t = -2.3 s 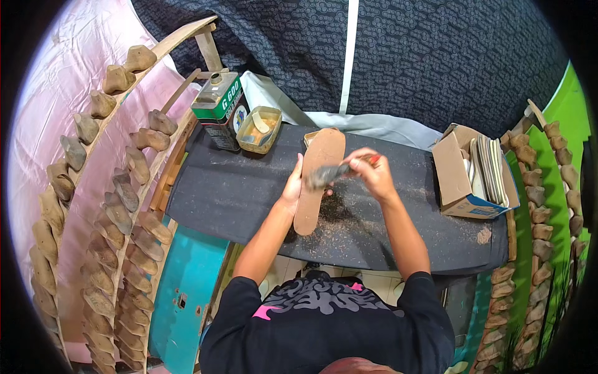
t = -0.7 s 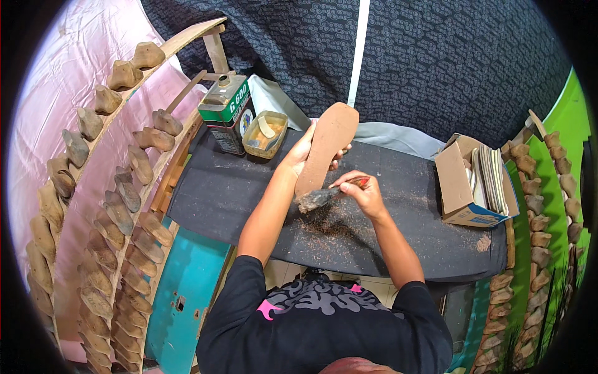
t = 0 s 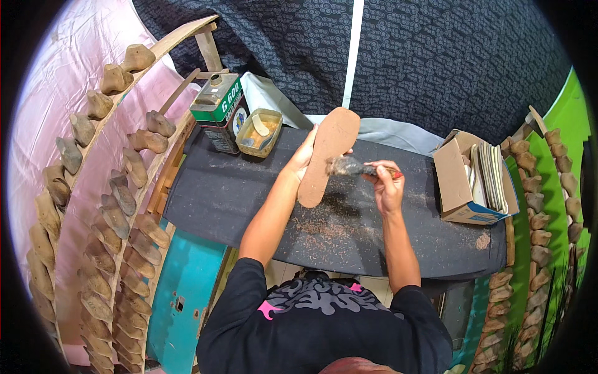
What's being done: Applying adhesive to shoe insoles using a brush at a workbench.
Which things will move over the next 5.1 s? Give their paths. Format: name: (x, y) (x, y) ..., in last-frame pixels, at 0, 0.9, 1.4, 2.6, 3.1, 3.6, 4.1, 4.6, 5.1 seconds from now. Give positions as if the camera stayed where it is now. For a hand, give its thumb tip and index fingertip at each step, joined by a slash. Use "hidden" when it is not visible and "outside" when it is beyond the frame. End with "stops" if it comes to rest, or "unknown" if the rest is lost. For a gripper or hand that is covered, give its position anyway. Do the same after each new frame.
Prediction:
brown insole: (326, 155) (335, 173) (333, 177) (318, 189) (315, 187) (318, 187) (319, 184) (328, 187) (327, 183)
red-handled glue brush: (364, 169) (369, 171) (359, 178) (360, 177) (364, 183) (370, 186) (371, 185) (378, 177) (373, 172)
left hand: (317, 122)/(346, 130) (321, 145)/(349, 151) (317, 152)/(344, 157) (312, 161)/(341, 170) (303, 159)/(333, 166) (305, 158)/(336, 168) (304, 158)/(336, 166) (313, 161)/(342, 164) (310, 156)/(341, 160)
right hand: (380, 168)/(376, 165) (384, 166)/(379, 165) (374, 171)/(369, 169) (376, 168)/(371, 170) (381, 177)/(376, 177) (387, 180)/(382, 179) (382, 181)/(378, 180) (395, 174)/(390, 172) (391, 172)/(385, 169)

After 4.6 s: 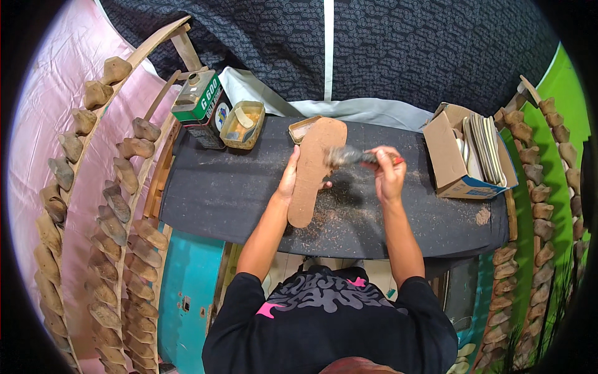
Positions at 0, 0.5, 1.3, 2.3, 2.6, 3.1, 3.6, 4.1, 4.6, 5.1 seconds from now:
brown insole: (313, 171) (312, 168) (317, 178) (312, 174) (306, 172) (307, 174) (306, 169) (304, 169) (308, 163) (299, 157)
red-handled glue brush: (363, 157) (358, 152) (367, 146) (340, 139) (347, 135) (341, 135) (354, 129) (354, 131) (364, 137) (350, 136)
left hand: (295, 146)/(326, 147) (292, 142)/(325, 142) (299, 155)/(330, 159) (296, 150)/(322, 156) (289, 151)/(316, 157) (291, 150)/(318, 155) (290, 149)/(316, 154) (287, 148)/(314, 153) (289, 140)/(319, 145) (279, 134)/(309, 133)
right hand: (381, 152)/(376, 151) (376, 150)/(369, 148) (382, 145)/(376, 144) (357, 133)/(353, 133) (363, 130)/(360, 130) (354, 128)/(351, 127) (370, 124)/(366, 122) (370, 128)/(366, 125) (383, 133)/(378, 132) (367, 137)/(362, 134)

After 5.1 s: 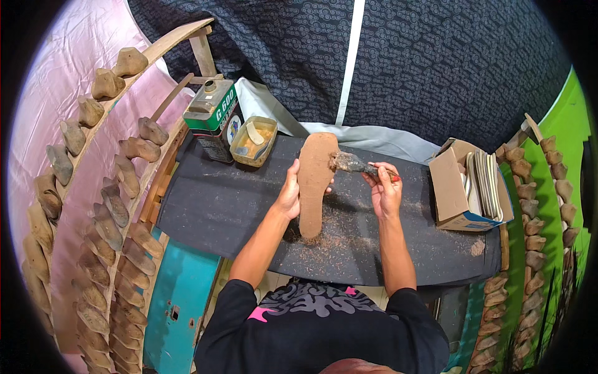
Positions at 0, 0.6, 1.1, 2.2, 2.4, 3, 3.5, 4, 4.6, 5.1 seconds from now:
brown insole: (314, 183) (306, 175) (293, 167) (304, 181) (316, 188) (320, 230) (312, 301) (265, 360) outside (229, 368)
red-handled glue brush: (364, 167) (330, 194) (321, 200) (337, 151) stops
left hand: (296, 158)/(325, 161) (286, 151)/(315, 153) (275, 148)/(303, 149) (284, 162)/(309, 159) (295, 168)/(318, 166) (312, 219)/(305, 200) (298, 289)/(282, 273) (257, 347)/(244, 337) (254, 369)/(250, 367) (246, 363)/(235, 362)
right hand: (382, 170)/(378, 167) (341, 187)/(336, 188) (328, 190)/(326, 192) (353, 174)/(352, 170) (336, 194)/(331, 192) (327, 234)/(325, 219) (318, 294)/(309, 276) (276, 345)/(263, 331) (267, 371)/(252, 359) (255, 364)/(241, 351)

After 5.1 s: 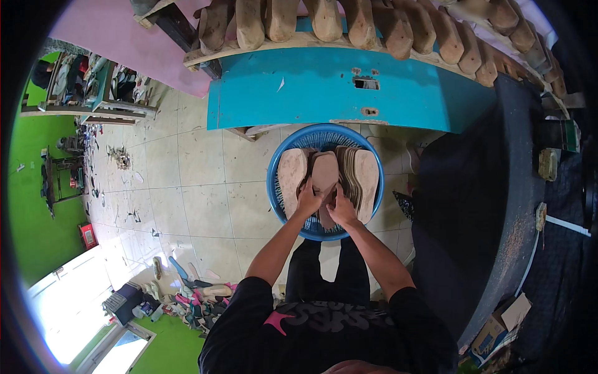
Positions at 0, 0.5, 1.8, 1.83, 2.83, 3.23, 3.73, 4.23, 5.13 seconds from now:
brown insole: (325, 182) (325, 177) (350, 193) (350, 193) hidden hidden hidden hidden hidden
left hand: (322, 193)/(309, 176) (322, 191)/(309, 173) (359, 198)/(358, 188) (370, 199)/(370, 189) (526, 280)/(526, 279) (521, 307)/(520, 307) (520, 333)/(519, 334) (517, 332)/(518, 331) (515, 333)/(517, 331)
right hand: (329, 205)/(340, 182) (330, 199)/(340, 178) (403, 237)/(407, 226) (413, 239)/(417, 229) (480, 334)/(481, 332) (480, 347)/(482, 346) (483, 365)/(484, 364) (490, 354)/(491, 354) (492, 349)/(491, 350)

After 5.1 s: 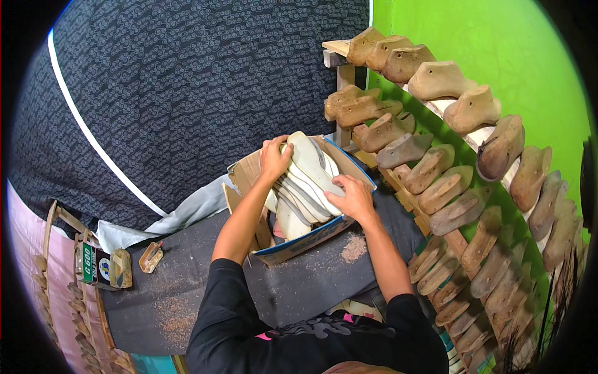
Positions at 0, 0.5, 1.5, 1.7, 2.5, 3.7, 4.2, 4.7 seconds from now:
red-handled glue brush: (154, 252) (154, 252) (154, 252) (154, 252) (164, 246) (148, 248) (149, 248) (138, 239)
pink printed insole with white backing: (314, 168) (278, 178) (157, 290) (157, 295) (147, 292) (149, 290) (149, 291) (140, 292)
left hand: (291, 146)/(288, 137) (250, 143)/(242, 129) (147, 278)/(148, 267) (150, 288)/(152, 275) (147, 291)/(147, 278) (141, 283)/(150, 276) (139, 285)/(149, 276) (123, 283)/(136, 273)
right hand: (328, 194)/(336, 183) (311, 207)/(307, 203) (171, 300)/(171, 299) (168, 302)/(169, 303) (169, 235)/(174, 234) (148, 241)/(151, 239) (149, 241)/(151, 238) (145, 226)/(145, 225)

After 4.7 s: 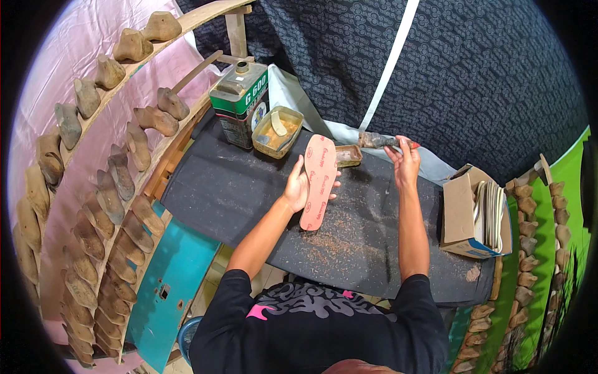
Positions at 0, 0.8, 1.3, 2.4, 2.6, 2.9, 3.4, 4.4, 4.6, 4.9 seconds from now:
red-handled glue brush: (386, 141) (379, 158) (375, 148) (346, 193) (353, 173) (344, 190) (350, 182) (345, 199) (355, 192) (343, 208)
pink printed insole with white backing: (319, 182) (326, 188) (324, 189) (320, 192) (321, 188) (318, 182) (319, 176) (319, 168) (322, 168) (323, 163)
left hand: (302, 156)/(333, 161) (310, 159)/(348, 170) (304, 159)/(346, 170) (305, 160)/(342, 167) (305, 153)/(343, 161) (300, 148)/(336, 154) (313, 139)/(344, 151) (309, 132)/(342, 143) (310, 131)/(345, 142) (310, 129)/(345, 139)
right hand: (403, 139)/(398, 137) (397, 156)/(396, 153) (392, 148)/(388, 146) (361, 182)/(356, 181) (369, 173)/(364, 171) (359, 186)/(354, 184) (364, 181)/(360, 178) (360, 192)/(356, 192) (366, 190)/(361, 188) (358, 199)/(353, 198)

